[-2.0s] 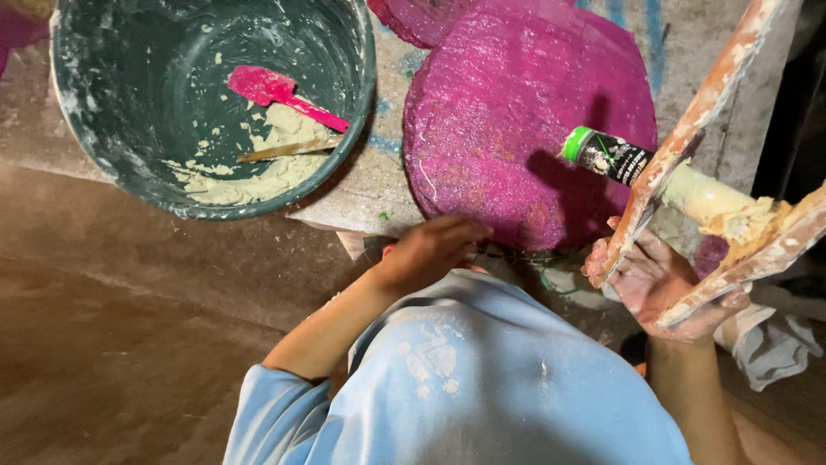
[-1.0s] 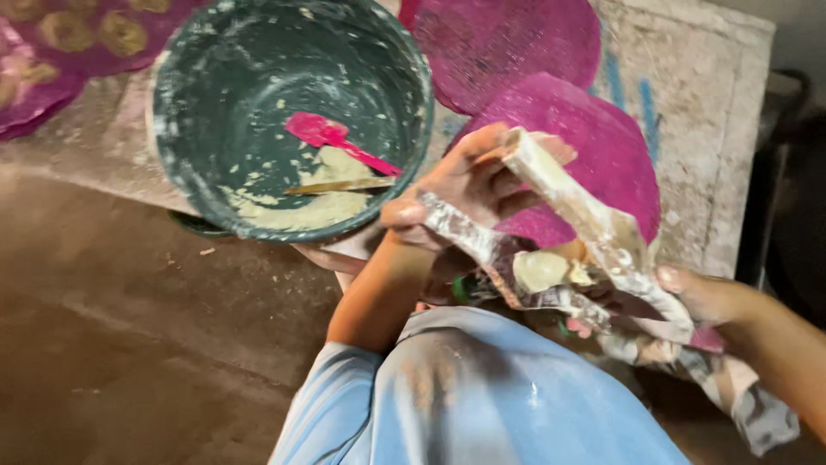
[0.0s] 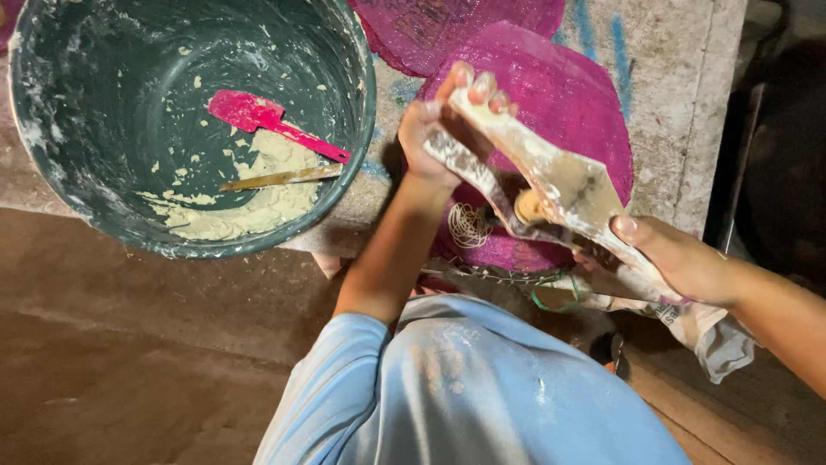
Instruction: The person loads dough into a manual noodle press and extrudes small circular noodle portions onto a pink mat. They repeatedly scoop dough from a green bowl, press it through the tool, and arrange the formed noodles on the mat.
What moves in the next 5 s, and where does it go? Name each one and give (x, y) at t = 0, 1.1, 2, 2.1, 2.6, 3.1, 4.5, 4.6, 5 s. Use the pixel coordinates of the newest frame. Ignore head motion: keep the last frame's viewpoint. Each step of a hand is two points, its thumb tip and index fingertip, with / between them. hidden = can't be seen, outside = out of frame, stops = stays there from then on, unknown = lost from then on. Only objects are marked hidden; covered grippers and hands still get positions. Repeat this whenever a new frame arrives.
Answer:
wooden noodle press: (549, 196) (561, 168) (527, 109) (527, 98) (529, 87) (530, 70) (488, 137) (493, 145) (489, 134)
round pink mesh mat: (529, 152) (529, 152) (529, 152) (529, 152) (529, 152) (518, 163) (523, 180) stops
left hand: (433, 105)/(458, 83) (449, 210)/(452, 166) (386, 18)/(410, 17) outside outside (433, 97)/(444, 89) (340, 41)/(379, 55) (349, 51)/(385, 66) (336, 33)/(373, 48)
right hand: (617, 218)/(578, 251) (627, 200)/(575, 209) (591, 125)/(570, 168) (587, 116)/(565, 151) (592, 107)/(573, 139) (592, 99)/(556, 118) (543, 153)/(537, 182) (552, 154)/(543, 189) (544, 142)/(536, 178)

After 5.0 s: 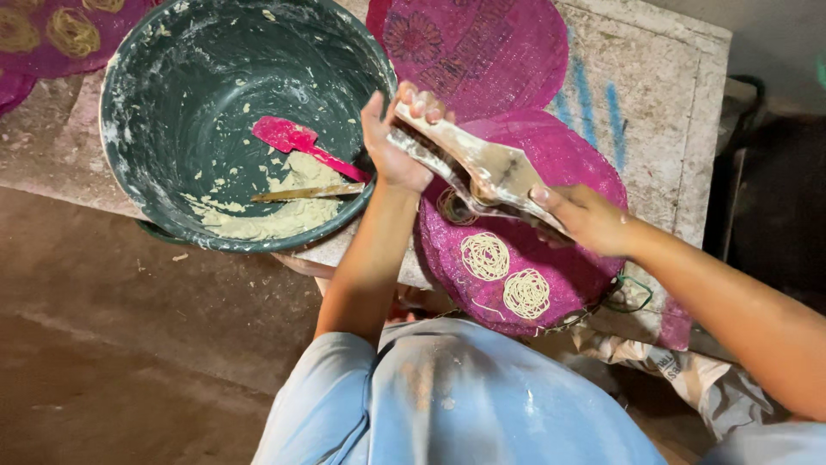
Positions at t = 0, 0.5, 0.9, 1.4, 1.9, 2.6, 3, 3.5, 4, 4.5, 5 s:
wooden noodle press: (493, 178) (508, 160) (521, 149) (518, 123) (514, 108) (535, 104) (543, 132) (536, 187) (548, 179) (561, 163) (548, 134)
left hand: (375, 91)/(402, 104) (436, 108)/(481, 129) (437, 177)/(437, 154) (401, 11)/(434, 43) outside/(437, 23) (474, 62)/(485, 88) (485, 92)/(494, 89) (444, 104)/(468, 125) (460, 99)/(481, 116) (506, 117)/(526, 150) (494, 180)/(491, 129)
right hand: (540, 189)/(534, 221) (550, 178)/(539, 198) (565, 171)/(550, 200) (561, 142)/(558, 160) (559, 127)/(553, 142) (573, 120)/(571, 152) (589, 157)/(576, 173) (582, 204)/(576, 220) (595, 194)/(595, 216) (605, 183)/(599, 200) (589, 185)/(593, 174)

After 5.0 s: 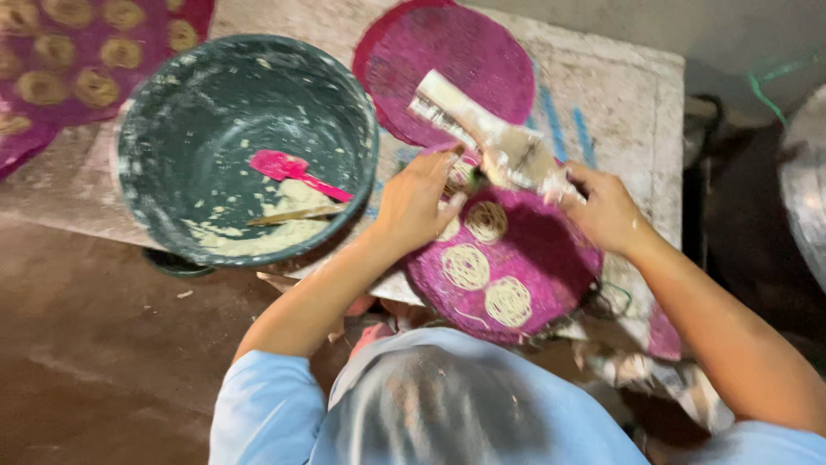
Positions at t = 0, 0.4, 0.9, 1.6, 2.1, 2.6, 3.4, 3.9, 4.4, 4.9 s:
wooden noodle press: (506, 155) (375, 320) (216, 239) (163, 165) (160, 171) (151, 164) (221, 173) (147, 121) (161, 131) (202, 165)
flat wooden dough knife: (297, 214) (297, 214) (289, 213) (280, 211) (305, 169) (295, 218) (219, 171) (257, 165) (273, 141) (214, 168)
left hand: (460, 198)/(454, 154) (353, 326)/(380, 280) (150, 268)/(177, 213) (186, 191)/(169, 176) (187, 191)/(164, 175) (184, 187)/(149, 163) (236, 197)/(222, 161) (184, 139)/(124, 89) (198, 143)/(105, 84) (230, 193)/(203, 143)
right hand: (548, 199)/(553, 190) (417, 311)/(401, 247) (348, 223)/(345, 194) (305, 214)/(300, 200) (332, 165)/(315, 162) (296, 224)/(291, 230) (247, 188)/(227, 181) (289, 182)/(274, 158) (292, 149)/(293, 138) (270, 162)/(258, 155)

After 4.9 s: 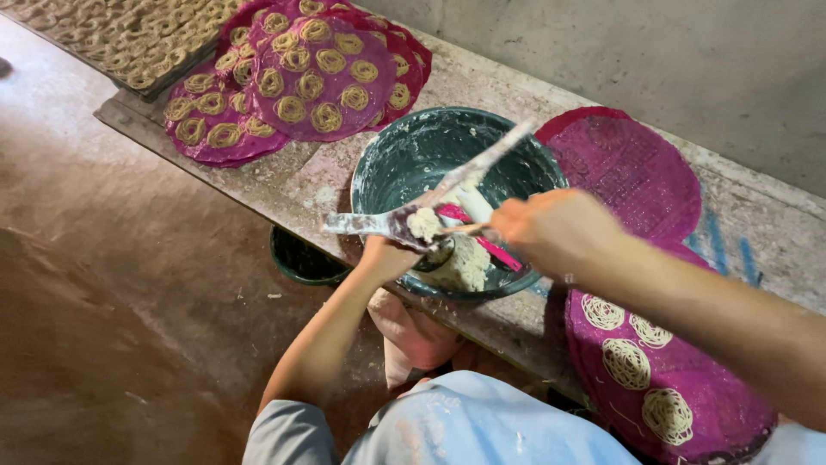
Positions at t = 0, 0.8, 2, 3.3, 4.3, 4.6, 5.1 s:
wooden noodle press: (426, 217) (418, 185) (454, 191) outside (781, 376) (783, 356) (804, 368)
flat wooden dough knife: (467, 229) (422, 189) hidden (459, 269) stops
left hand: (439, 245)/(433, 200) (432, 204)/(408, 162) (460, 239)/(458, 213) (745, 286)/(806, 267) (707, 256)/(718, 265) (710, 246)/(754, 260) (679, 344)/(676, 318)
right hand: (522, 238)/(514, 230) (484, 247)/(452, 207) (500, 230)/(493, 195) outside outside outside/(812, 438) outside/(819, 436)

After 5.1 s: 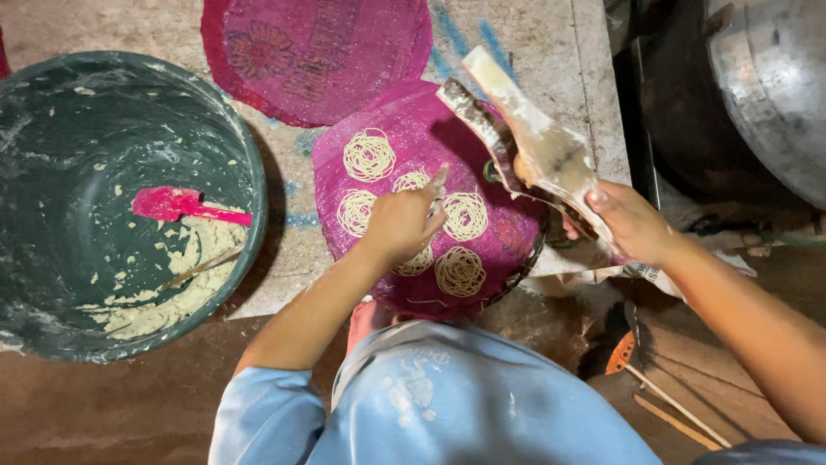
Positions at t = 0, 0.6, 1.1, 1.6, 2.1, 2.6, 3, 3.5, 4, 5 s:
wooden noodle press: (539, 161) (560, 186) (556, 183) (572, 172) (559, 165) (531, 135) (528, 122) (544, 107) (519, 123) (472, 104)
left hand: (441, 204)/(438, 169) (466, 86)/(484, 104) (461, 82)/(479, 100) (498, 103)/(531, 121) (477, 104)/(514, 113) (426, 45)/(450, 67) (425, 29)/(449, 49) (477, 46)/(512, 80) (435, 71)/(456, 53) (367, 31)/(377, 59)
right hand: (594, 192)/(569, 214) (611, 218)/(591, 242) (605, 215)/(600, 259) (618, 197)/(611, 225) (617, 189)/(596, 217) (573, 149)/(575, 188) (574, 134)/(579, 178) (593, 122)/(590, 156) (569, 136)/(566, 177) (517, 112)/(531, 135)

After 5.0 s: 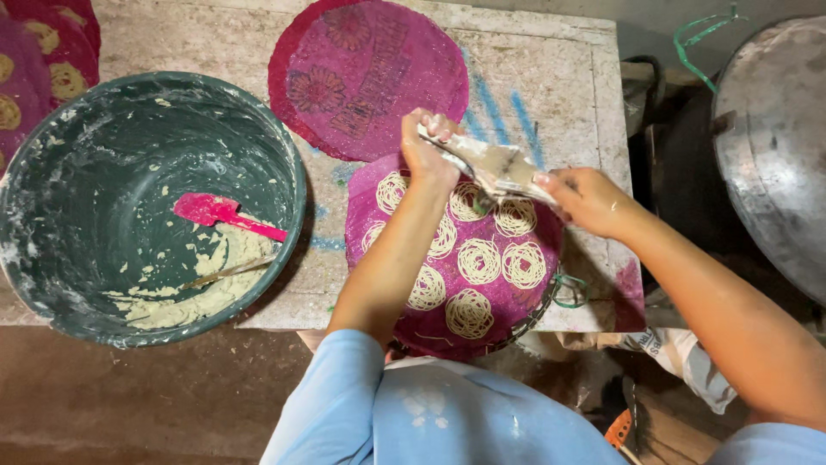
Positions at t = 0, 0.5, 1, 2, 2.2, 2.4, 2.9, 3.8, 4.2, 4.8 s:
wooden noodle press: (497, 168) (500, 149) (421, 154) (107, 275) (40, 262) (23, 272) (20, 275) outside (57, 253) (44, 220)
flat wooden dough knife: (227, 273) (227, 273) (227, 273) (227, 273) (227, 273) (210, 268) (249, 257) (127, 234) (93, 221) (98, 248)
left hand: (415, 97)/(420, 120) (448, 123)/(469, 152) (410, 181)/(419, 147) (110, 332)/(146, 294) (81, 287)/(44, 257) (61, 272)/outside (57, 255)/outside outside (91, 270)/(0, 224) (84, 233)/(5, 204)
right hand: (536, 180)/(546, 201) (543, 165)/(544, 187) (484, 206)/(483, 180) (157, 174)/(115, 161) (247, 261)/(228, 232) (255, 246)/(251, 242) (285, 263)/(271, 260) (172, 220)/(171, 216) (143, 213)/(147, 196) (163, 258)/(124, 229)

